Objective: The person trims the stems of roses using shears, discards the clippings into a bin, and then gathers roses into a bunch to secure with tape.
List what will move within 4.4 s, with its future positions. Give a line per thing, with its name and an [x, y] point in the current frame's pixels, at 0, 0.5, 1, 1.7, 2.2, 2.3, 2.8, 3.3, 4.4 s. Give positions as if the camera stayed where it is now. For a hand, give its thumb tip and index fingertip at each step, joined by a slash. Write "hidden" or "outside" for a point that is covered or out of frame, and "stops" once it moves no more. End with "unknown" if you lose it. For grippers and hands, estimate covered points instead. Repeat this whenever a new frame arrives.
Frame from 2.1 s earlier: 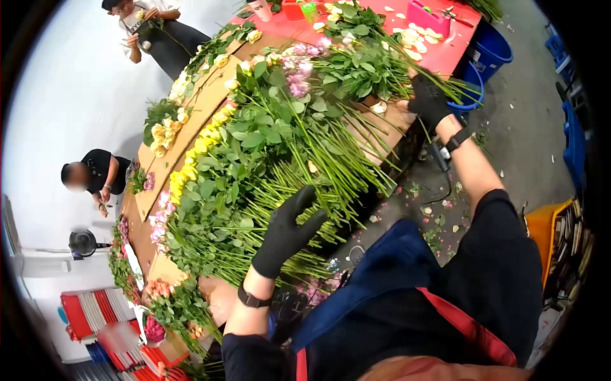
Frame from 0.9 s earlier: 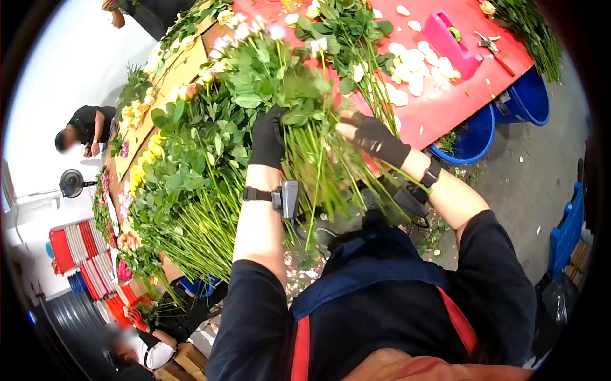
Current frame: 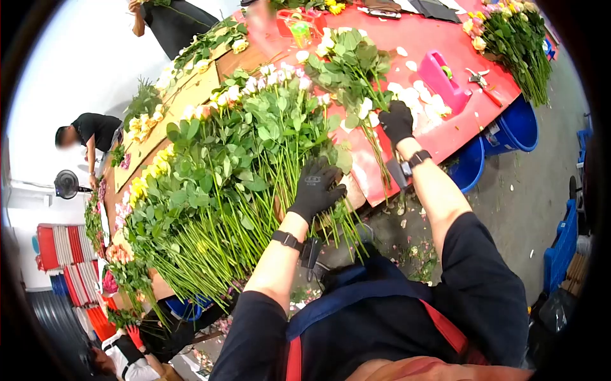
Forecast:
mixed bunch of roses: [358, 81] [346, 83] [296, 173] [274, 190] [245, 238] [240, 249] [232, 272] [228, 265] [245, 245]
left hand: [343, 189]/[339, 171] [332, 156]/[338, 143] [311, 189]/[309, 184] [289, 223]/[285, 212] [261, 264]/[263, 255] [247, 263]/[254, 255] [227, 276]/[240, 260] [222, 275]/[233, 264] [267, 260]/[267, 247]
right hand: [380, 116]/[388, 112] [397, 180]/[397, 172] [386, 122]/[393, 120] [365, 258]/[362, 251] [327, 297]/[324, 289] [321, 304]/[318, 296] [293, 176]/[311, 173] [296, 170]/[311, 167] [310, 275]/[312, 267]

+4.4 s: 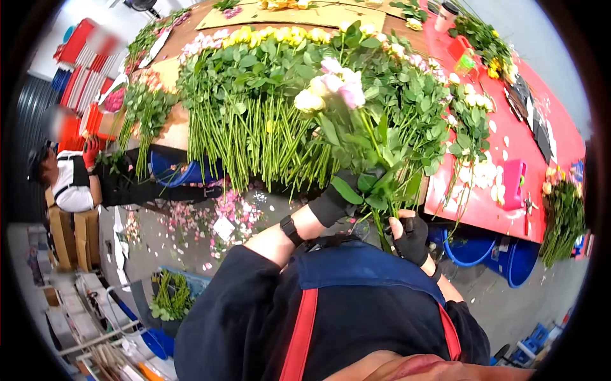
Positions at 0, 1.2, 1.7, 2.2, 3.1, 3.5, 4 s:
mixed bunch of roses: [363, 157] [340, 153] [325, 174] [311, 160] [210, 158] [224, 149] [240, 157]
left hand: [375, 184]/[381, 174] [353, 185]/[360, 175] [328, 192]/[339, 179] [331, 199]/[343, 192] [217, 163]/[226, 163] [234, 161]/[245, 150] [250, 182]/[256, 167]
right hand: [393, 220]/[399, 215] [365, 210]/[364, 205] [345, 244]/[351, 222] [341, 232]/[346, 230] [326, 112]/[338, 118] [366, 141]/[368, 154] [279, 193]/[283, 186]

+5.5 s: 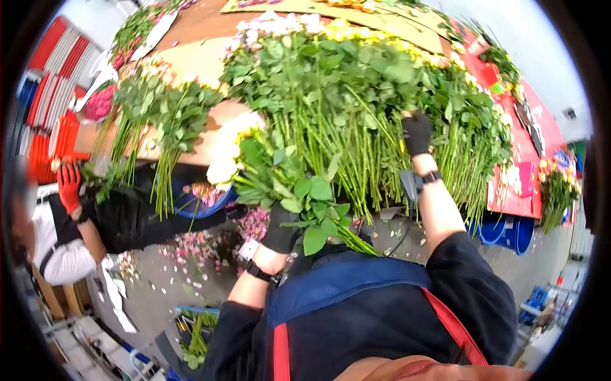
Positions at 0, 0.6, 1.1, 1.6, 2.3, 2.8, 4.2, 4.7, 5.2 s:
mixed bunch of roses: [291, 190] [291, 180] [277, 196] [250, 191] [400, 212] [491, 243] [532, 200] [543, 208] [540, 200]
left hand: [294, 181]/[308, 175] [304, 192]/[312, 181] [291, 199]/[297, 195] [252, 182]/[266, 175] [414, 226]/[422, 221] [488, 260]/[493, 255] [532, 206]/[530, 201] [546, 216]/[544, 209] [539, 206]/[538, 200]
right hand: [403, 113]/[408, 115] [344, 218]/[355, 219] [286, 123]/[302, 117] [335, 140]/[340, 143] [427, 254]/[432, 247] [489, 267]/[489, 257] [543, 195]/[542, 196] [543, 202]/[544, 197] [546, 206]/[544, 209]

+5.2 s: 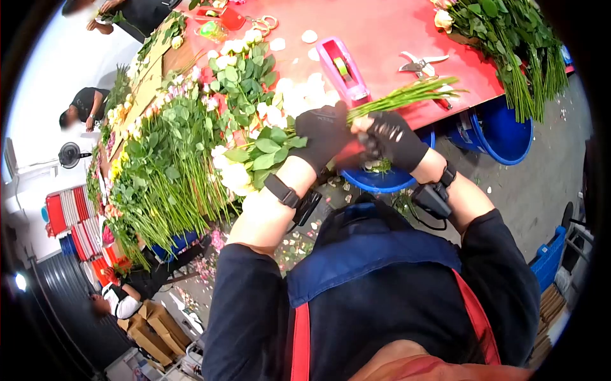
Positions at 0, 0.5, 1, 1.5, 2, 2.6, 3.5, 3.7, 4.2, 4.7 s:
mixed bunch of roses: [320, 129] [281, 297] [307, 246] [395, 206] [371, 251] [292, 252] [353, 225] [353, 223] [380, 232] [380, 230]
red-handled pruning shears: [425, 72] [425, 72] [425, 72] [425, 71] [463, 193] [424, 217] [423, 188] [425, 199] [432, 195] [443, 205]
left hand: [357, 128]/[343, 118] [345, 216]/[351, 208] [333, 187]/[311, 178] [366, 215]/[361, 199] [366, 220]/[365, 210] [327, 198]/[329, 195] [330, 198]/[334, 186] [325, 204]/[328, 189] [339, 212]/[345, 201] [341, 223]/[341, 205]
right hand: [362, 122]/[360, 134] [354, 186]/[348, 160] [368, 218]/[365, 206] [433, 92]/[428, 62] [471, 204]/[466, 196] [430, 237]/[425, 228] [425, 198]/[415, 191] [427, 213]/[421, 191] [433, 207]/[425, 190] [445, 213]/[438, 205]

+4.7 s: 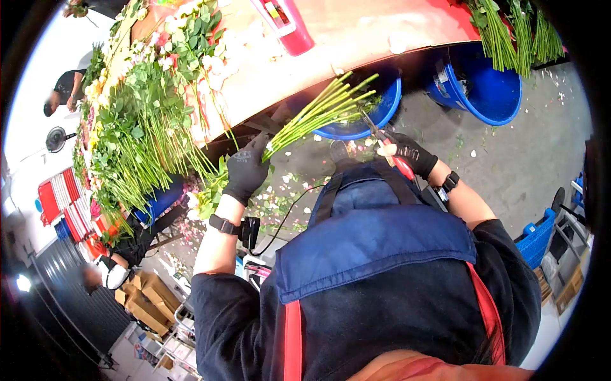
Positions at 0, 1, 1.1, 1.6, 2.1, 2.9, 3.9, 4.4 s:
mixed bunch of roses: [267, 152] [271, 182] [270, 182] [256, 191] [243, 107] hidden outside outside
red-handled pruning shears: [384, 143] [381, 137] [374, 133] [352, 9] [362, 14] stops
left hand: [267, 160]/[266, 141] [283, 189]/[281, 171] [283, 190]/[280, 174] [269, 205]/[265, 182] [311, 112]/[322, 88] [473, 60]/[479, 30] [220, 165]/[208, 160] [202, 133]/[196, 133]
right hand: [379, 149]/[374, 142] [379, 152]/[368, 134] [376, 150]/[373, 138] [349, 22]/[350, 13] [382, 130]/[379, 108] [533, 31]/[540, 29] [266, 123]/[275, 112] [211, 78]/[214, 77]

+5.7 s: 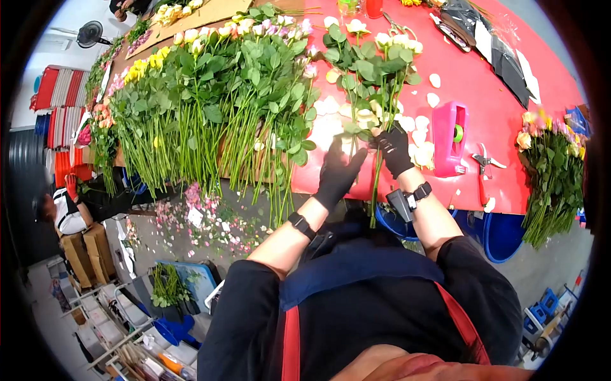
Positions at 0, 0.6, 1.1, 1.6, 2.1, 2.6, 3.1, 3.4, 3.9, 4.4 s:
bunch of cream and pink roses: [382, 100] [261, 133] [168, 190] [157, 192] [162, 170] [159, 157] [147, 151] [136, 154] [136, 158] [134, 172]
left hand: [364, 153]/[344, 139] [270, 161]/[280, 154] [168, 199]/[178, 192] [161, 192]/[174, 183] [170, 171]/[184, 164] [164, 157]/[176, 151] [149, 159]/[159, 157] [140, 167]/[148, 163] [149, 179]/[152, 170] [144, 182]/[146, 175]
right hand: [374, 129]/[377, 129] [305, 214]/[305, 205] [208, 242]/[212, 239] [230, 109]/[253, 115] [245, 106]/[247, 113] [246, 120]/[253, 122] [171, 193]/[180, 197] [153, 185]/[161, 187] [142, 181]/[147, 173] [163, 143]/[173, 140]

